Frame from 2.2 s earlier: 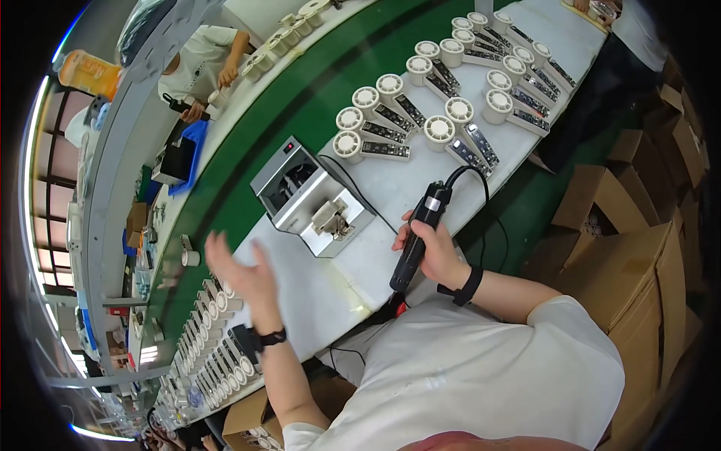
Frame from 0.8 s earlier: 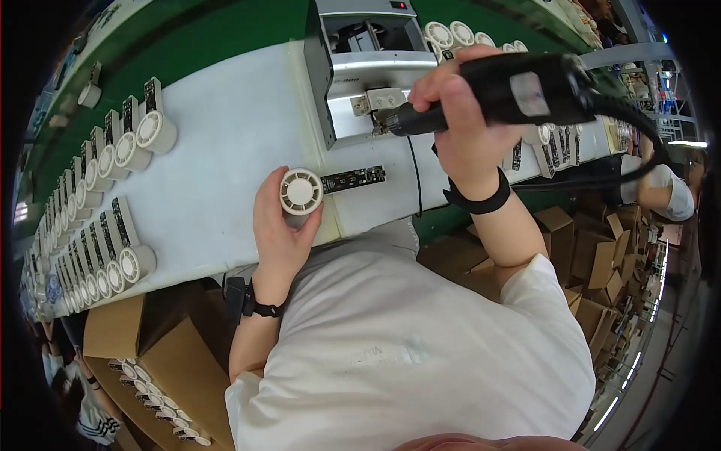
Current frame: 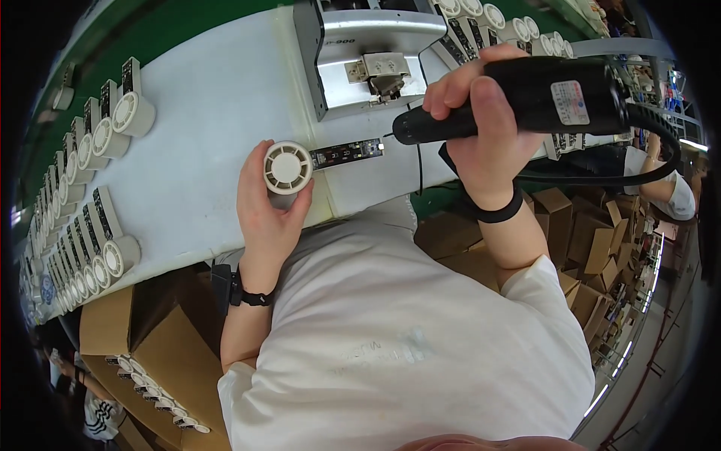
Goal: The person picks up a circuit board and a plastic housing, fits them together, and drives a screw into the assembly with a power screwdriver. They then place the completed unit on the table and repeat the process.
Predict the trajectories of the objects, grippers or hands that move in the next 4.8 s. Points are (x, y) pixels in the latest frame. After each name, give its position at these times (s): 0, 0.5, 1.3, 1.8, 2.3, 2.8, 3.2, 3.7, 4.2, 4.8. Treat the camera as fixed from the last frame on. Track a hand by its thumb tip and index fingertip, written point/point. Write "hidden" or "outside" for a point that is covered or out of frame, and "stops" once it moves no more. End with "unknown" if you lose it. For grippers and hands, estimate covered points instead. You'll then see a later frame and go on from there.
black power screwdriver: (513, 99) (495, 98) (522, 87) (506, 94) (497, 133) (487, 138) (530, 76) (500, 96) (433, 93) (422, 82)
right hand: (478, 80)/(478, 45) (456, 84)/(460, 54) (489, 61)/(494, 23) (470, 78)/(468, 35) (477, 126)/(480, 85) (449, 135)/(461, 95) (517, 54)/(516, 5) (463, 71)/(455, 18) (347, 109)/(360, 44) (307, 121)/(318, 66)

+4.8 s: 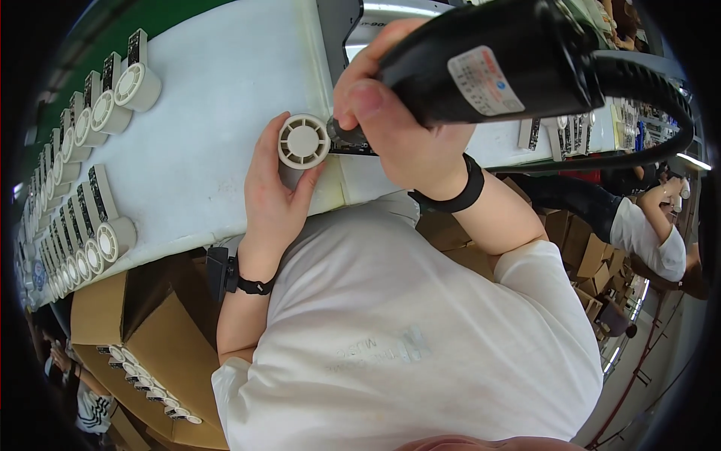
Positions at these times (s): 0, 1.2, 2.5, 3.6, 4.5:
black power screwdriver: (467, 73) (516, 142) (439, 138) (513, 169) (589, 202)
white fan housing with circuit board: (322, 143) (327, 143) (335, 142) (168, 52) (168, 52)
white fan housing with circuit board: (530, 126) (530, 126) (530, 126) (530, 126) (422, 153)
left hand: (315, 162)/(283, 116) (322, 162)/(286, 118) (324, 175)/(310, 126) outside (398, 161)/(405, 113)
right hand: (343, 99)/(360, 42) (504, 140)/(484, 48) (384, 170)/(400, 84) (502, 158)/(503, 140) (594, 204)/(581, 163)

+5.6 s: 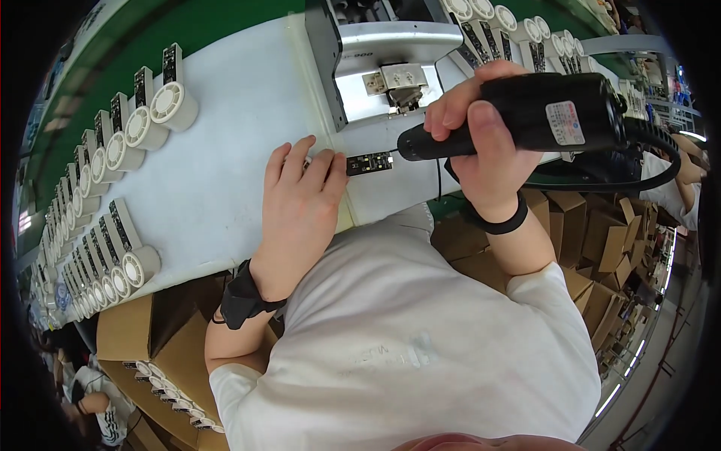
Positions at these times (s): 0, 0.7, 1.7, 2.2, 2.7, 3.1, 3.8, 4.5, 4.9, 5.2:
black power screwdriver: (513, 116) (497, 120) (520, 131) (508, 153) (498, 168) (548, 89) (475, 143) (451, 128) (435, 134) (441, 130)
white fan housing with circuit board: (345, 167) (347, 165) (315, 177) (318, 177) (317, 176) (329, 186) (325, 185) stops
left hand: (337, 180)/(339, 158) (340, 178)/(337, 157) (317, 191)/(270, 151) (317, 190)/(275, 150) (317, 189)/(276, 151) (329, 199)/(289, 159) stops
right hand: (472, 108)/(474, 64) (432, 118)/(448, 84) (491, 111)/(489, 72) (482, 148)/(486, 103) (464, 171)/(470, 123) (505, 54)/(518, 19) (423, 146)/(415, 74) (372, 146)/(376, 77) (319, 172)/(341, 105) (331, 161)/(344, 103)

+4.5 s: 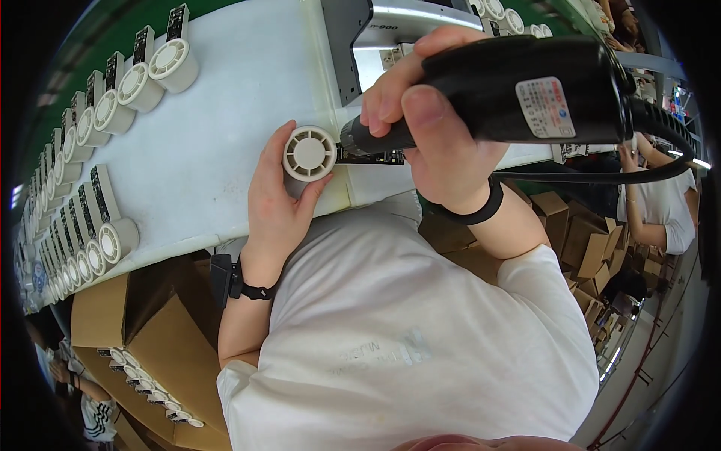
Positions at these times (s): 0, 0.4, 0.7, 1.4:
black power screwdriver: (490, 96) (472, 101) (476, 99) (545, 61)
right hand: (410, 103)/(419, 39) (345, 126)/(378, 60) (358, 117)/(382, 60) (525, 40)/(522, 10)

